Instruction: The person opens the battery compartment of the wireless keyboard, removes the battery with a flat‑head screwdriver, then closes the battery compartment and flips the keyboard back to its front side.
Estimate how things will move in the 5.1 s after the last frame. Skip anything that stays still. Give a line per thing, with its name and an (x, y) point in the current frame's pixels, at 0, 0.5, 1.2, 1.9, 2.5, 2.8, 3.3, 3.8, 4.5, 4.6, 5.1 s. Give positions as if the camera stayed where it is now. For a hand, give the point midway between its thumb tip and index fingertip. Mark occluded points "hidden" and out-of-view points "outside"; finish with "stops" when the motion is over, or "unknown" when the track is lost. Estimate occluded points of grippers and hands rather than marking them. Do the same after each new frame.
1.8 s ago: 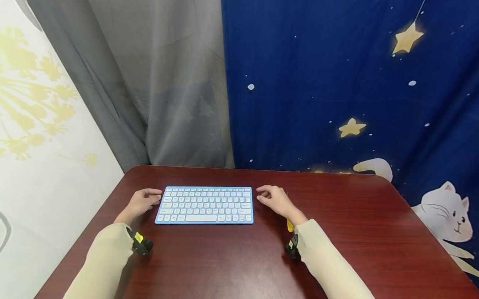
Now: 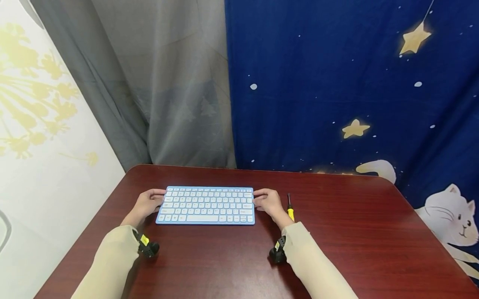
light blue wireless keyboard: (207, 205) (208, 206) (208, 203) (208, 201) (206, 198) (204, 195) (203, 195) (203, 192) (203, 191) (203, 190) (202, 186)
left hand: (159, 195) (159, 196) (159, 192) (156, 187) (154, 181) (152, 178) (150, 176) (149, 173) (149, 170) (148, 169) (146, 165)
right hand: (249, 198) (249, 198) (251, 196) (251, 193) (250, 191) (248, 191) (248, 191) (247, 191) (247, 191) (246, 192) (243, 191)

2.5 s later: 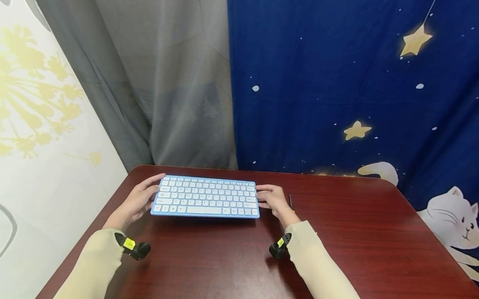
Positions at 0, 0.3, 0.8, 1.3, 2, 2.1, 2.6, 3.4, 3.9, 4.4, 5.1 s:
light blue wireless keyboard: (207, 198) (206, 195) (205, 194) (205, 192) (205, 191) (204, 190) (204, 185) (205, 184) (207, 185) (208, 187) (212, 183)
left hand: (157, 180) (155, 177) (153, 175) (152, 172) (152, 169) (152, 169) (149, 164) (151, 163) (151, 164) (155, 166) (163, 162)
right hand: (251, 192) (250, 191) (249, 191) (248, 191) (248, 191) (247, 192) (244, 191) (224, 193) (207, 203) (204, 207) (211, 200)

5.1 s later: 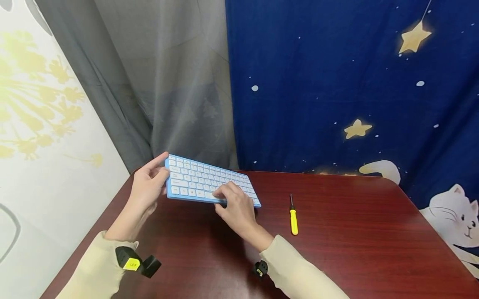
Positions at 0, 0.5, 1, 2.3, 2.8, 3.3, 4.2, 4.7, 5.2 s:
light blue wireless keyboard: (212, 183) (213, 176) (214, 172) (220, 171) (222, 170) (224, 167) (230, 164) (233, 161) (236, 160)
light blue battery cover: hidden hidden hidden hidden hidden (213, 135) (226, 126) (233, 121) (240, 121)
left hand: (163, 162) (177, 152) (188, 145) (204, 139) (205, 151) (203, 164) (199, 179) (195, 188) (196, 192)
right hand: (211, 200) (218, 194) (223, 191) (226, 183) (226, 181) (228, 178) (234, 170) (238, 165) (242, 164)

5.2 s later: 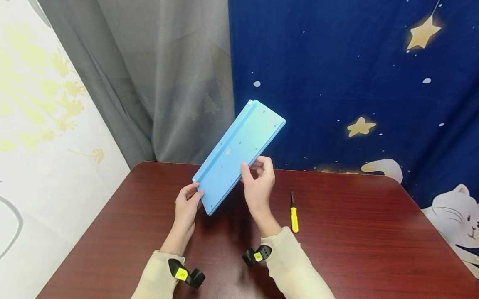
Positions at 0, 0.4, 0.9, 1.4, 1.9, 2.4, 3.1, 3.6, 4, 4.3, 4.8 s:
light blue wireless keyboard: (237, 157) (239, 157) (238, 160) (236, 162) (233, 163) (225, 165) (219, 171) (214, 178) (216, 185) (217, 193) (219, 202)
light blue battery cover: (242, 117) (244, 119) (247, 123) (246, 125) (243, 127) (237, 129) (235, 134) (233, 143) (239, 154) (242, 164) (246, 175)
left hand: (196, 188) (195, 187) (191, 189) (187, 188) (181, 187) (172, 187) (163, 187) (157, 189) (157, 191) (159, 194) (163, 200)
right hand: (243, 161) (245, 161) (247, 162) (248, 165) (246, 168) (246, 168) (260, 164) (265, 168) (267, 173) (267, 176) (266, 182)

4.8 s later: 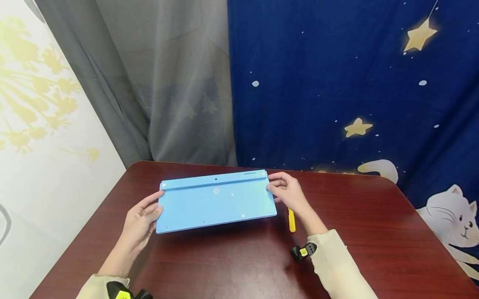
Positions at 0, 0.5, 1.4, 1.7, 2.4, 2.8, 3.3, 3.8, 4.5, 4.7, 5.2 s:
light blue battery cover: (244, 175) (242, 182) (241, 188) stops
left hand: (160, 200) (161, 201) (166, 198) (170, 197) (170, 200) (170, 201) (171, 201) (181, 191) (202, 185) (209, 186) (226, 187)
right hand: (264, 182) (259, 191) (255, 199) stops

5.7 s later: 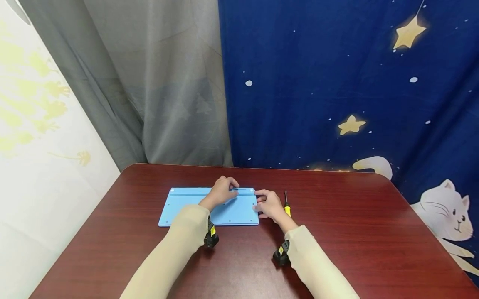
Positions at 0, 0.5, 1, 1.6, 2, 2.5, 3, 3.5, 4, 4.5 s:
left hand: (234, 191) (237, 191) (236, 192) (236, 192) (236, 192) (236, 192) (234, 189) (231, 185) (227, 182) (222, 181)

